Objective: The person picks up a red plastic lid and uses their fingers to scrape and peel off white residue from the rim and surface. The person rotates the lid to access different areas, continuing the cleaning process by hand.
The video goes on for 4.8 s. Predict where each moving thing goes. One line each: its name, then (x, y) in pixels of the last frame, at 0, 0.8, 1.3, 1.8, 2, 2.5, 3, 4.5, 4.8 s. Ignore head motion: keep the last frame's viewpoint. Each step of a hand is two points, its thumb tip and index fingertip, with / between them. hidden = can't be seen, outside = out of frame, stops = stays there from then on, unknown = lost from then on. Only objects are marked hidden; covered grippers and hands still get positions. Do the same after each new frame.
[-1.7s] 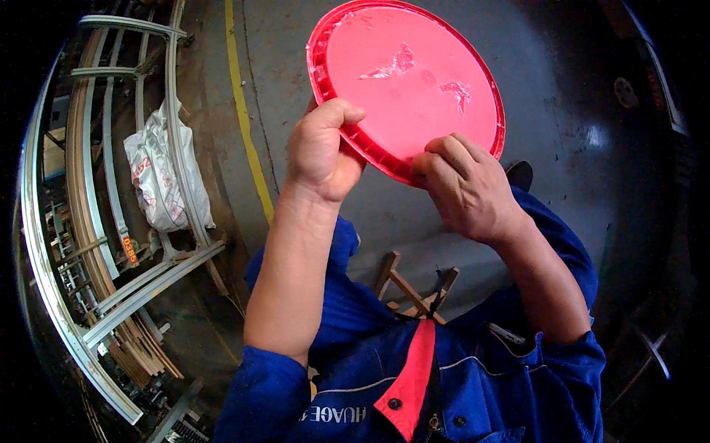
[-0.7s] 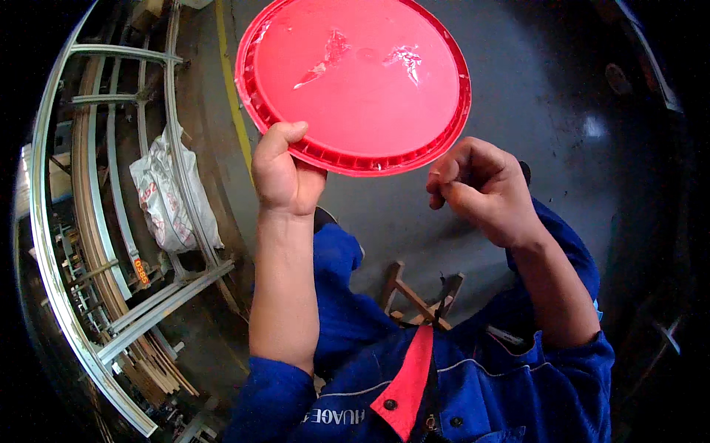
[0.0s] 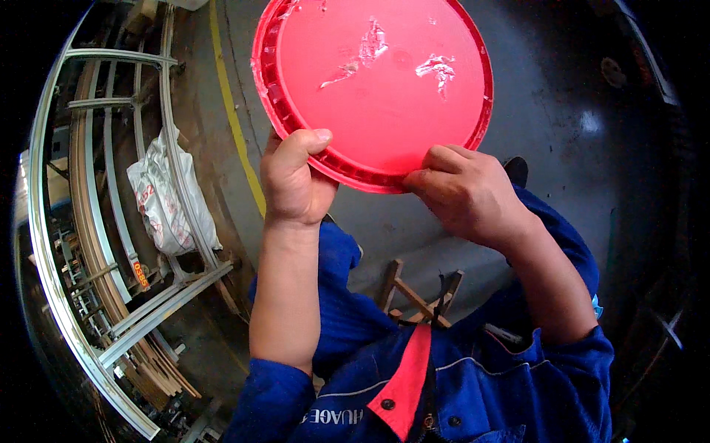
red plastic lid: (372, 82) (418, 94) (425, 89) (427, 97) (432, 111) (440, 130) (432, 121) (458, 136) (449, 127)
left hand: (319, 130)/(316, 81) (383, 146)/(377, 101) (409, 155)/(400, 119) (409, 161)/(405, 125) (416, 164)/(412, 130) (421, 173)/(417, 138) (386, 150)/(384, 110) (413, 166)/(412, 130) (400, 160)/(397, 118)
right hand: (427, 193)/(425, 189) (432, 148)/(423, 133) (418, 129)/(413, 123) (426, 124)/(421, 123) (424, 125)/(421, 122) (441, 129)/(437, 123) (448, 132)/(451, 131) (441, 147)/(435, 138) (454, 140)/(444, 136)

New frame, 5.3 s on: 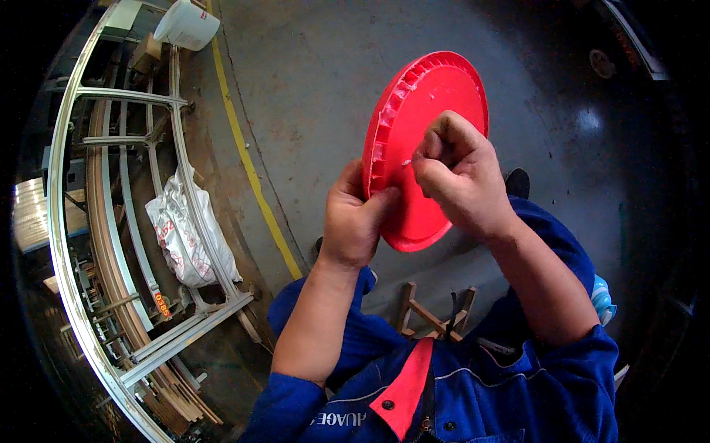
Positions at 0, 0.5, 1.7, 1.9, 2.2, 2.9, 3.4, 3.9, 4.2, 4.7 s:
red plastic lid: (426, 151) (425, 146) (441, 148) (443, 150) (443, 150) (455, 175) (455, 182) (454, 177) (460, 185) (453, 184)
left hand: (396, 189)/(388, 157) (382, 187)/(378, 146) (385, 190)/(382, 149) (395, 197)/(388, 156) (403, 203)/(397, 166) (405, 209)/(407, 172) (402, 204)/(405, 171) (416, 192)/(411, 151) (409, 187)/(401, 148) (409, 184)/(400, 148)
right hand: (423, 165)/(430, 161) (425, 164)/(422, 153) (437, 142)/(430, 139) (436, 124)/(437, 120) (441, 126)/(445, 107) (469, 120)/(468, 112) (480, 126)/(468, 123) (448, 168)/(437, 162) (473, 152)/(465, 152) (519, 117)/(510, 122)

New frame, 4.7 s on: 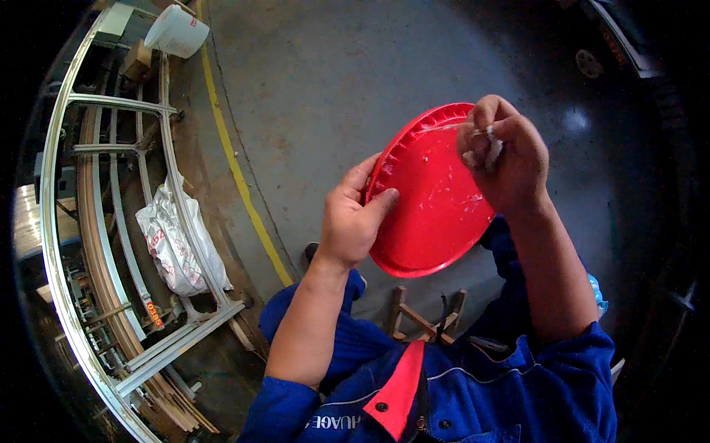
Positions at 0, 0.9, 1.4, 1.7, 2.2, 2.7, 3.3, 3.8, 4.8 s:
red plastic lid: (436, 189) (430, 178) (432, 181) (411, 183) (417, 176) (420, 171) (393, 133) (391, 130) (402, 139)
left hand: (393, 190)/(384, 155) (394, 188)/(381, 150) (395, 195)/(387, 154) (377, 182)/(368, 147) (388, 182)/(372, 149) (372, 175)/(360, 150) (310, 162)/(310, 141) (293, 165)/(297, 141) (302, 165)/(320, 140)
right hand: (499, 121)/(491, 126) (396, 160)/(397, 151) (402, 164)/(408, 163) (401, 171)/(408, 168) (397, 161)/(397, 145) (419, 177)/(403, 157) (462, 155)/(466, 139) (497, 113)/(488, 104) (460, 114)/(461, 95)

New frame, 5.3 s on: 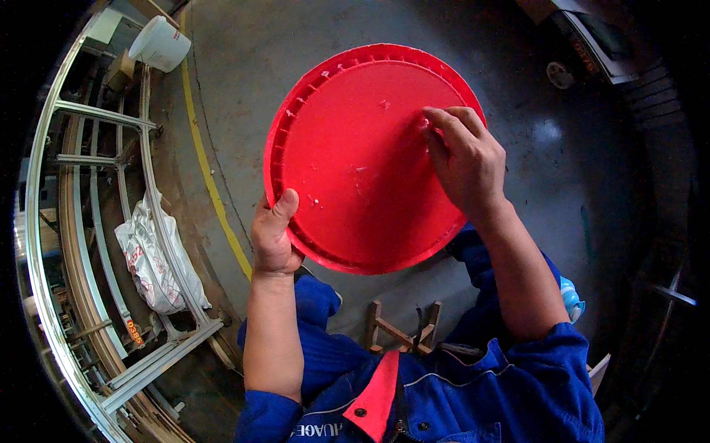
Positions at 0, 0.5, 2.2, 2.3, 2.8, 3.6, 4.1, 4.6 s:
red plastic lid: (376, 159) (376, 163) (380, 152) (376, 153) (383, 157) (351, 151) (371, 150) (367, 151)
left hand: (285, 188)/(303, 164) (282, 182)/(302, 162) (312, 183)/(321, 167) (311, 186)/(318, 170) (320, 188)/(324, 169) (287, 176)/(295, 159) (298, 181)/(303, 155) (295, 178)/(302, 158)
right hand: (426, 130)/(430, 123) (430, 144)/(433, 137) (384, 172)/(376, 155) (377, 174)/(376, 160) (389, 176)/(391, 164) (402, 186)/(405, 180) (382, 186)/(376, 171) (386, 181)/(382, 170)

